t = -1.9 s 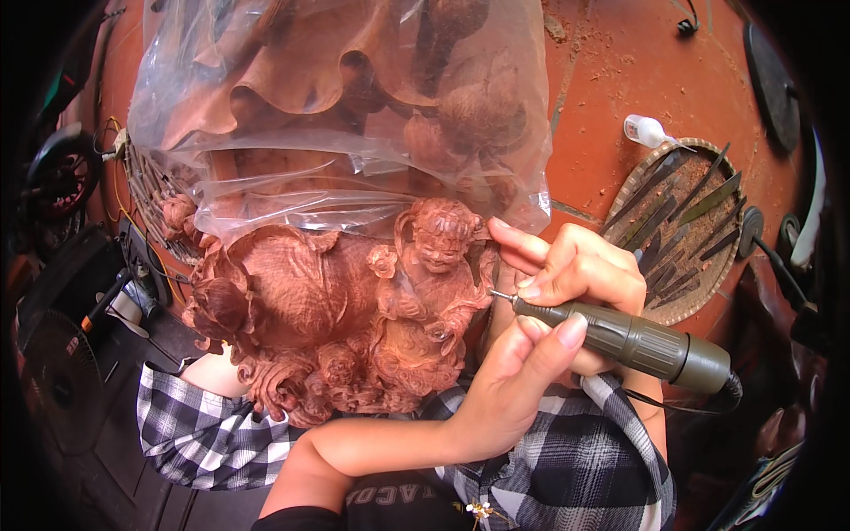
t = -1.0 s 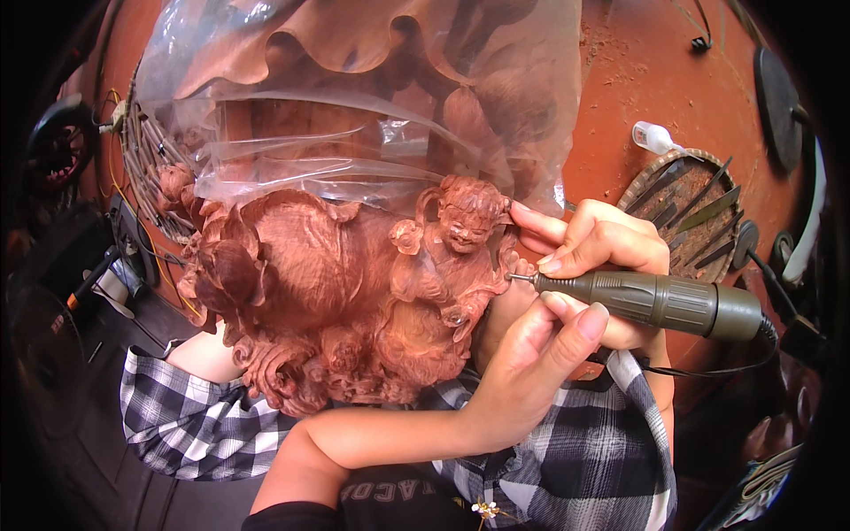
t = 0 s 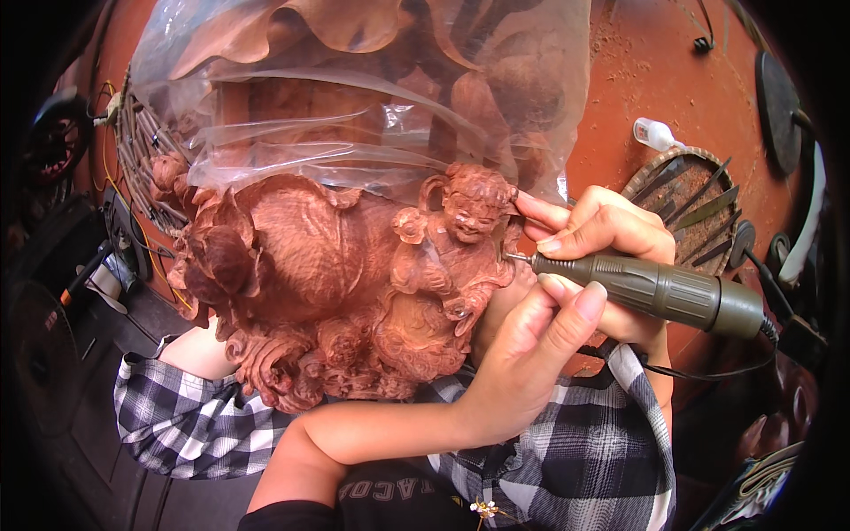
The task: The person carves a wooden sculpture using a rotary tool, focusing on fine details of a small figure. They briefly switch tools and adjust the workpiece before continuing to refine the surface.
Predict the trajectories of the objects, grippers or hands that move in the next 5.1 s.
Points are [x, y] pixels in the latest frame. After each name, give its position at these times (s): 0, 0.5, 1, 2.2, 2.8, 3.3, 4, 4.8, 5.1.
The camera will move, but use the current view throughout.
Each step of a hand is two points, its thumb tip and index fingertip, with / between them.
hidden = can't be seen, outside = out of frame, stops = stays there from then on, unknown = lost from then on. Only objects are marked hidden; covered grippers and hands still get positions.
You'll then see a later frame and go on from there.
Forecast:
olive green rotary tool: [643, 287] [645, 290] [641, 292] [647, 300] [642, 294] [644, 310] [641, 304] [640, 296] [643, 305]
left hand: [579, 294]/[600, 266] [576, 294]/[599, 267] [579, 288]/[591, 263] [581, 290]/[602, 286] [579, 284]/[597, 294] [581, 296]/[594, 306] [576, 290]/[583, 272] [579, 287]/[580, 258] [579, 296]/[587, 286]
right hand: [542, 270]/[556, 253] [541, 274]/[555, 255] [539, 278]/[555, 256] [540, 280]/[558, 259] [536, 279]/[555, 257] [539, 294]/[559, 267] [534, 281]/[556, 262] [532, 271]/[551, 258] [535, 291]/[554, 265]

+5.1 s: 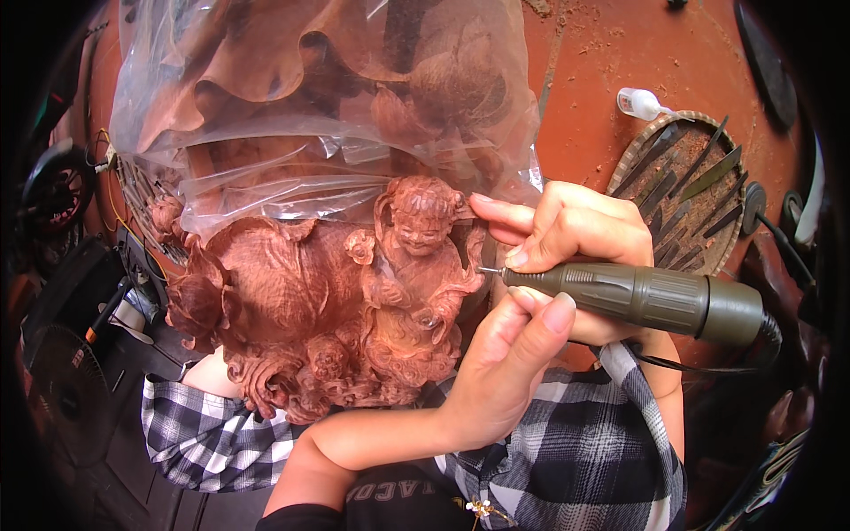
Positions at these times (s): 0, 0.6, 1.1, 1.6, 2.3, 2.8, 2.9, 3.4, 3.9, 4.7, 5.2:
left hand: [552, 294]/[571, 278] [548, 282]/[560, 249] [553, 289]/[573, 286] [552, 287]/[567, 257] [565, 304]/[582, 315] [559, 298]/[574, 277] [556, 297]/[572, 278] [562, 316]/[579, 320] [560, 292]/[579, 306] [561, 298]/[578, 299] [549, 289]/[554, 254]
right hand: [507, 292]/[525, 263] [500, 284]/[519, 258] [506, 283]/[522, 259] [503, 288]/[524, 260] [517, 304]/[534, 273] [514, 292]/[527, 266] [511, 292]/[525, 266] [516, 312]/[529, 284] [513, 291]/[525, 266] [515, 291]/[530, 266] [505, 287]/[520, 259]

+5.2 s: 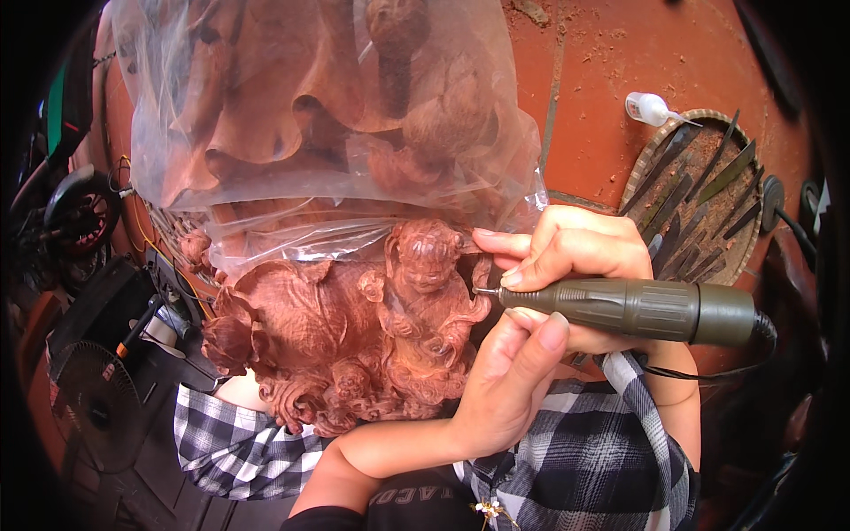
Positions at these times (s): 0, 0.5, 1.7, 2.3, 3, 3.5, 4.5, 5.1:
olive green rotary tool: [626, 307] [623, 310] [624, 401] [626, 379] [617, 378] [612, 385] [607, 390] [596, 390]
left hand: [550, 316]/[564, 275] [554, 329]/[576, 311] [577, 398]/[579, 393] [575, 389]/[585, 370] [568, 364]/[575, 312] [563, 371]/[570, 318] [558, 383]/[575, 325] [549, 379]/[570, 318]
right hand: [510, 314]/[524, 286] [517, 319]/[531, 294] [540, 377]/[559, 361] [530, 361]/[553, 330] [514, 342]/[546, 315] [508, 356]/[547, 327] [494, 364]/[535, 329] [489, 357]/[517, 326]

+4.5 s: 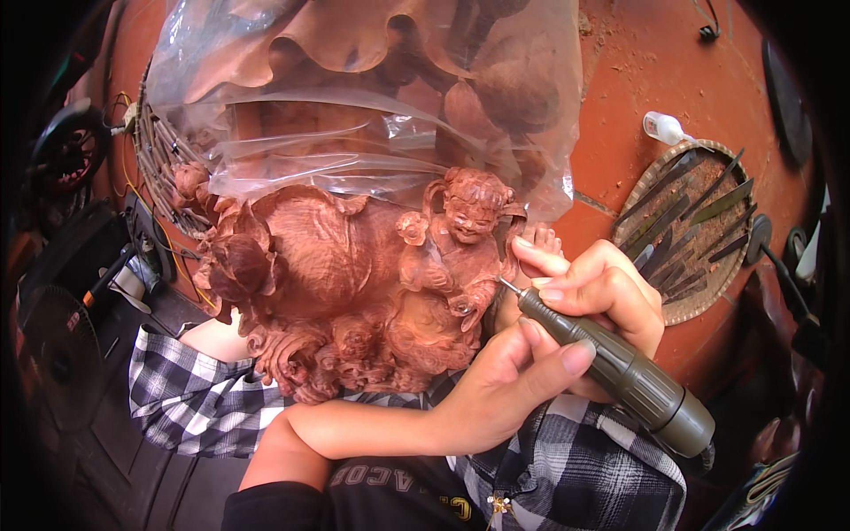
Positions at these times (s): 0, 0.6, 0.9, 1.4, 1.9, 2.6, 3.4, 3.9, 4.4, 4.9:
olive green rotary tool: [618, 365] [609, 362] [609, 361] [623, 358] [626, 347] [610, 352] [639, 337] [617, 331] [611, 339] [620, 325]
left hand: [574, 353]/[577, 308] [570, 344]/[575, 299] [566, 341]/[568, 293] [578, 353]/[584, 319] [587, 349]/[574, 362] [563, 356]/[570, 298] [592, 348]/[585, 358] [566, 335]/[554, 295] [558, 348]/[546, 299] [559, 322]/[555, 320]
right hand: [514, 325]/[556, 295] [508, 319]/[539, 289] [509, 318]/[539, 287] [535, 322]/[563, 297] [542, 329]/[566, 299] [509, 331]/[533, 305] [556, 318]/[579, 300] [542, 307]/[560, 288] [520, 317]/[549, 297] [529, 302]/[558, 280]

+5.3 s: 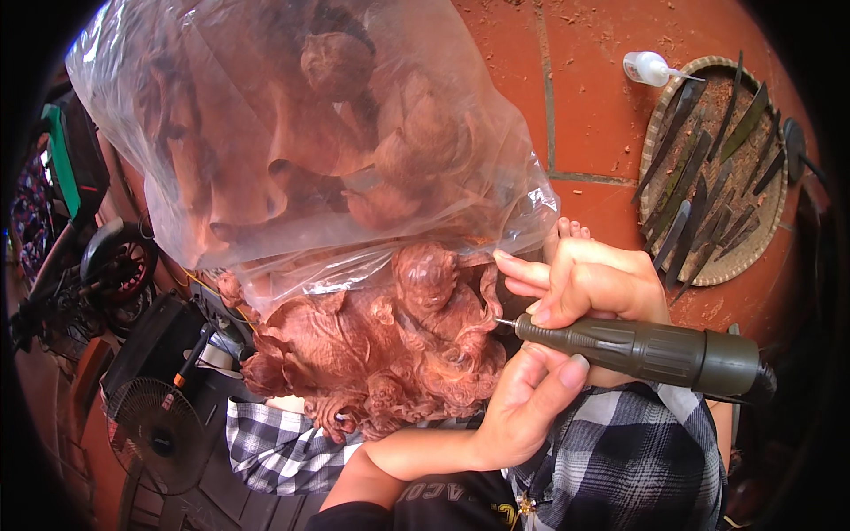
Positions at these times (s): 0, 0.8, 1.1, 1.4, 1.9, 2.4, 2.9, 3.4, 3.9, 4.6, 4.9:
olive green rotary tool: [636, 350] [644, 313] [634, 318] [629, 330] [624, 321] [618, 299] [615, 297] [621, 294] [619, 295] [616, 294] [624, 280]
left hand: [571, 355]/[579, 369] [584, 339]/[587, 289] [572, 330]/[584, 310] [567, 332]/[581, 321] [596, 327]/[598, 293] [590, 313]/[582, 271] [591, 311]/[584, 282] [592, 311]/[587, 274] [590, 312]/[586, 275] [588, 313]/[586, 275] [598, 313]/[590, 263]
right hand: [524, 349]/[552, 318] [543, 318]/[562, 294] [532, 315]/[553, 291] [526, 319]/[546, 294] [534, 313]/[549, 292] [521, 298]/[541, 276] [518, 295]/[538, 278] [525, 293]/[545, 272] [521, 293]/[541, 274] [521, 293]/[542, 277] [536, 295]/[553, 272]

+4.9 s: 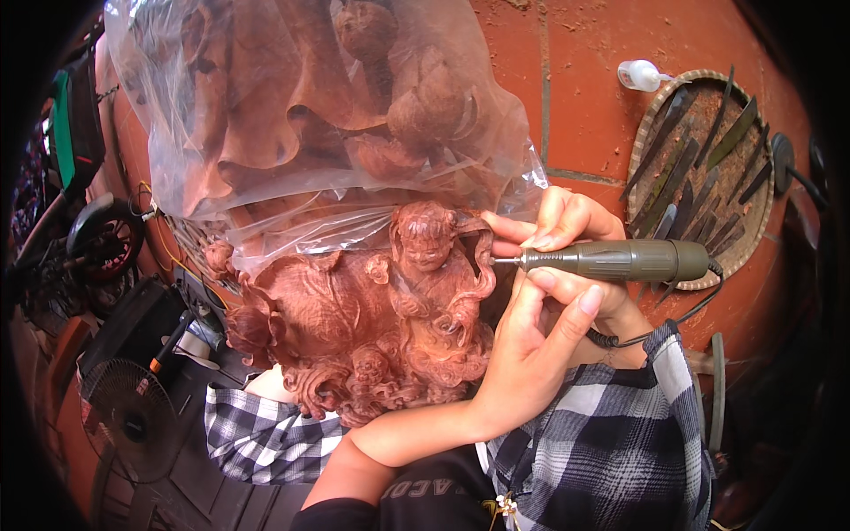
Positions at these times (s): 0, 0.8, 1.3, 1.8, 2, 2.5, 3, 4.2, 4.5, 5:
olive green rotary tool: [611, 260] [606, 261] [611, 284] [601, 339] [598, 342] [592, 344] [587, 345] [591, 342] [591, 342] [596, 336]
right hand: [527, 272]/[543, 249] [519, 275]/[536, 254] [525, 281]/[546, 260] [508, 291]/[534, 281] [504, 285]/[531, 279] [503, 287]/[522, 278] [500, 282]/[520, 274] [498, 273]/[522, 267] [497, 275]/[522, 266] [497, 277]/[530, 264]

